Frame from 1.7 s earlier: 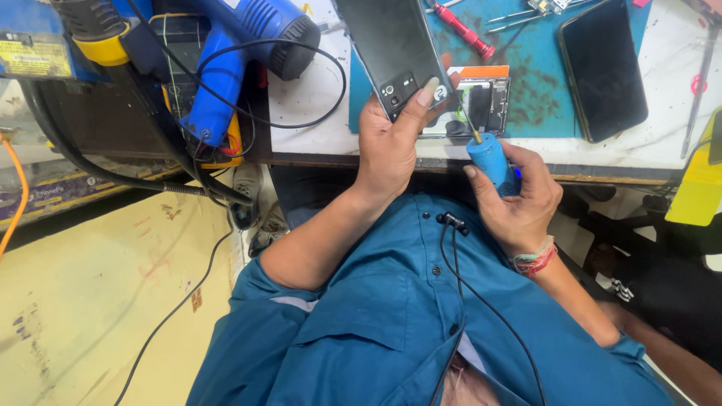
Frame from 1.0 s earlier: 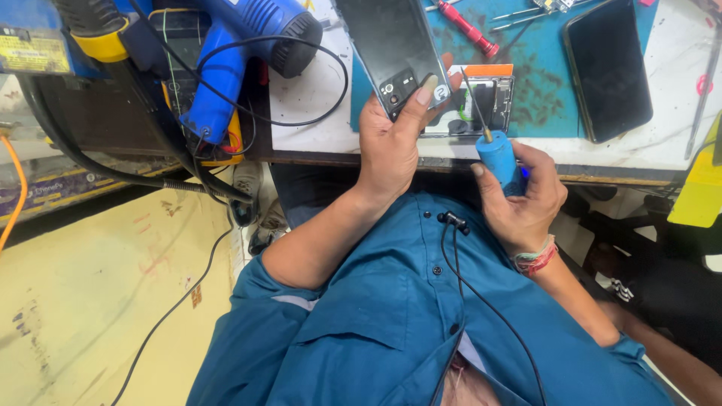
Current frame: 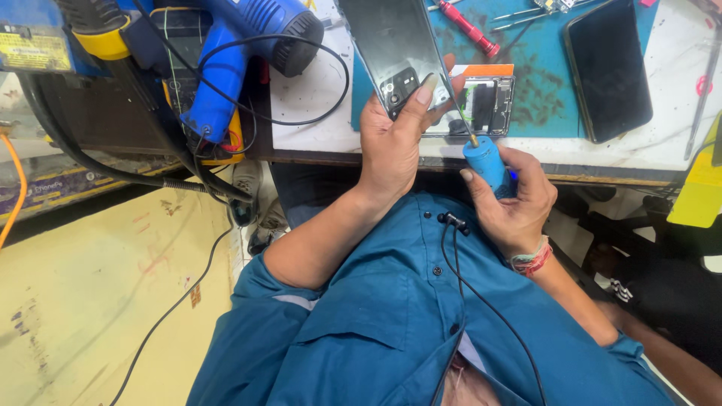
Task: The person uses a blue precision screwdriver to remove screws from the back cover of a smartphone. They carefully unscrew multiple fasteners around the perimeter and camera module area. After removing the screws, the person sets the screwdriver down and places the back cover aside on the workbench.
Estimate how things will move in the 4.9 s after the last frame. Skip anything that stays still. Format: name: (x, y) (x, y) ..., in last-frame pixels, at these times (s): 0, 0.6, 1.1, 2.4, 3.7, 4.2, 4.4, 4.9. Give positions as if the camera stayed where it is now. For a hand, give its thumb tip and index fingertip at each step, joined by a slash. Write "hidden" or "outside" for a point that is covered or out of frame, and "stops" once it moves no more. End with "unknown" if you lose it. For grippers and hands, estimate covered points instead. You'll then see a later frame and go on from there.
blue electric screwdriver tool: (487, 164) (480, 167) (471, 170) (490, 180) (491, 171) (465, 187) (456, 189) (458, 191)
phone back cover with light blue rim: (394, 43) (403, 47) (413, 49) (384, 62) (400, 104) (382, 105) (386, 100) (390, 102)
left hand: (427, 89)/(431, 62) (403, 74)/(441, 55) (378, 75)/(447, 60) (438, 127)/(416, 24) (456, 178)/(414, 45) (338, 161)/(408, 44) (342, 139)/(418, 58) (314, 128)/(440, 108)
right hand: (468, 169)/(501, 149) (462, 173)/(492, 150) (455, 180)/(482, 155) (475, 196)/(499, 168) (476, 181)/(505, 159) (450, 200)/(479, 170) (441, 204)/(466, 172) (445, 205)/(470, 170)

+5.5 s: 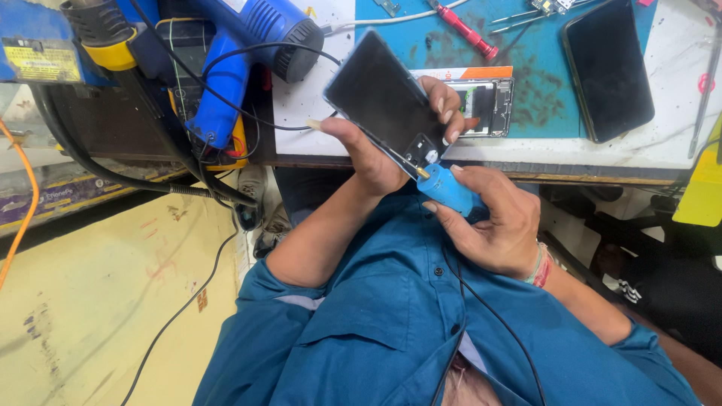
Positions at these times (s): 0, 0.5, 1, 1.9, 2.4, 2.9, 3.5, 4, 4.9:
phone back cover with light blue rim: (387, 104) (396, 106) (399, 104) (402, 106) (401, 105) (401, 103) stops
left hand: (317, 129)/(432, 113) (331, 133)/(441, 123) (333, 131)/(444, 125) (318, 82)/(419, 46) (320, 82)/(413, 51) (323, 81)/(410, 50) (312, 87)/(391, 40) (318, 98)/(389, 43) (324, 122)/(381, 41)

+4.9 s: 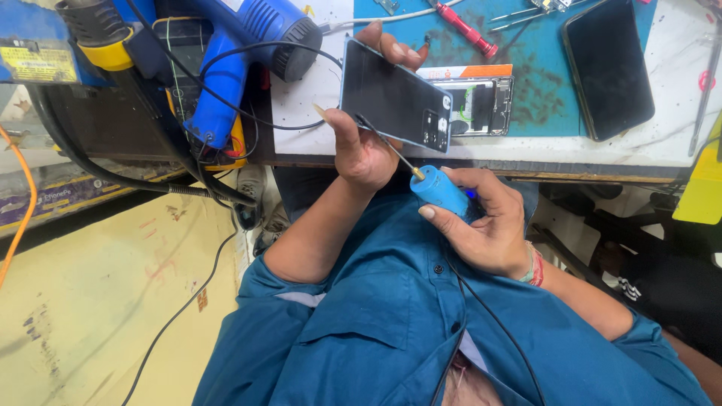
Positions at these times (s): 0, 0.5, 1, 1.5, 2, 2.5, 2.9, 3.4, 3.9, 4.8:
blue electric screwdriver tool: (439, 191) (435, 191) (434, 192) (476, 159) (501, 136) (470, 176) (465, 178) (462, 181) (459, 183) (456, 179)
phone back cover with light blue rim: (395, 98) (401, 101) (406, 97) (423, 105) (450, 60) (421, 44) (419, 47) (418, 47) (418, 47) (428, 52)
left hand: (321, 121)/(378, 38) (329, 126)/(387, 43) (343, 132)/(388, 42) (421, 182)/(403, 67) (400, 84)/(438, 81) (386, 81)/(420, 63) (384, 80)/(420, 62) (383, 79)/(422, 61) (379, 78)/(422, 59) (379, 81)/(426, 57)
right hand: (426, 210)/(444, 175) (424, 212)/(439, 176) (425, 217)/(434, 181) (496, 157)/(467, 130) (482, 156)/(509, 119) (457, 188)/(486, 160) (450, 190)/(479, 160) (447, 193)/(474, 163) (443, 194)/(472, 165) (441, 191)/(469, 161)

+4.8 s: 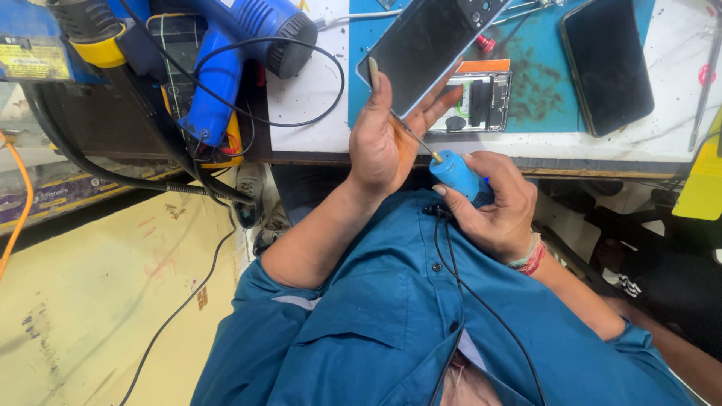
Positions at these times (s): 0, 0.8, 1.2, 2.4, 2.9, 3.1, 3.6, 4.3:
blue electric screwdriver tool: (455, 176) (479, 138) (466, 152) (495, 130) (497, 130) (508, 121) (576, 102) (639, 32)
phone back cover with light blue rim: (426, 47) (451, 64) (455, 68) (463, 71) (465, 71) (461, 70) (446, 81) (451, 108)
left hand: (376, 77)/(424, 52) (416, 106)/(435, 82) (418, 105)/(439, 86) (416, 101)/(431, 59) (422, 104)/(435, 62) (413, 102)/(425, 60) (390, 96)/(401, 59) (397, 109)/(411, 83)
right hand: (439, 188)/(468, 158) (461, 148)/(495, 121) (450, 163)/(480, 132) (481, 142)/(517, 113) (480, 143)/(516, 112) (493, 131)/(531, 106) (548, 102)/(564, 84) (590, 32)/(608, 26)

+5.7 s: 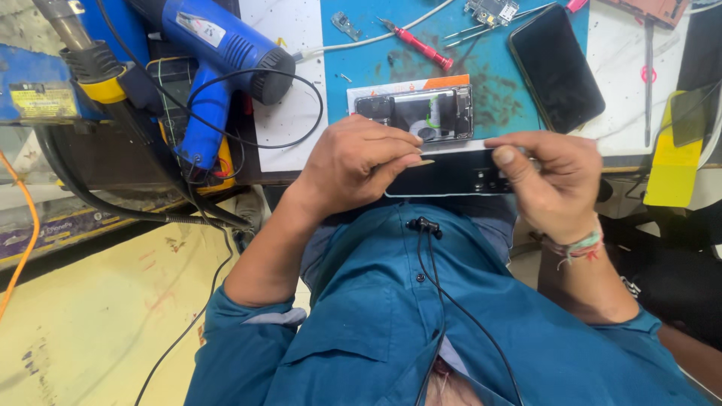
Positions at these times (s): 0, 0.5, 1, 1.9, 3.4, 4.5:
phone back cover with light blue rim: (457, 173) (552, 90) (401, 101) (544, 29) (534, 28) (534, 28)
left hand: (416, 163)/(413, 155) (305, 114)/(304, 116) (391, 108)/(387, 126) (376, 138)/(388, 141) (344, 130)/(335, 111) (354, 122)/(340, 97)
right hand: (497, 148)/(495, 145) (644, 89)/(634, 89) (453, 138)/(457, 120) (530, 69)/(521, 49) (512, 107)/(539, 69) (424, 142)/(425, 130)

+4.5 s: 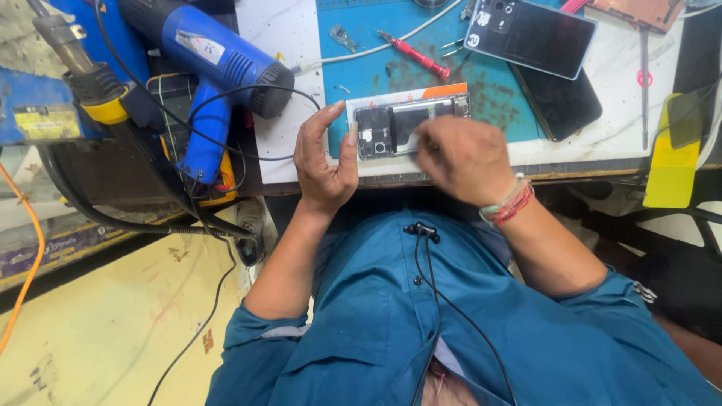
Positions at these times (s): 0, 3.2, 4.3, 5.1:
opened smartphone with exposed internals: (411, 125) (411, 125) (406, 131) (419, 95)
yellow and blue flat box: hidden (626, 6) (562, 20) (562, 20)
left hand: (350, 132)/(336, 108) (329, 64)/(317, 28) (347, 164)/(347, 147) (338, 156)/(345, 143)
right hand: (419, 150)/(420, 138) outside (435, 153)/(431, 99) (448, 97)/(449, 96)

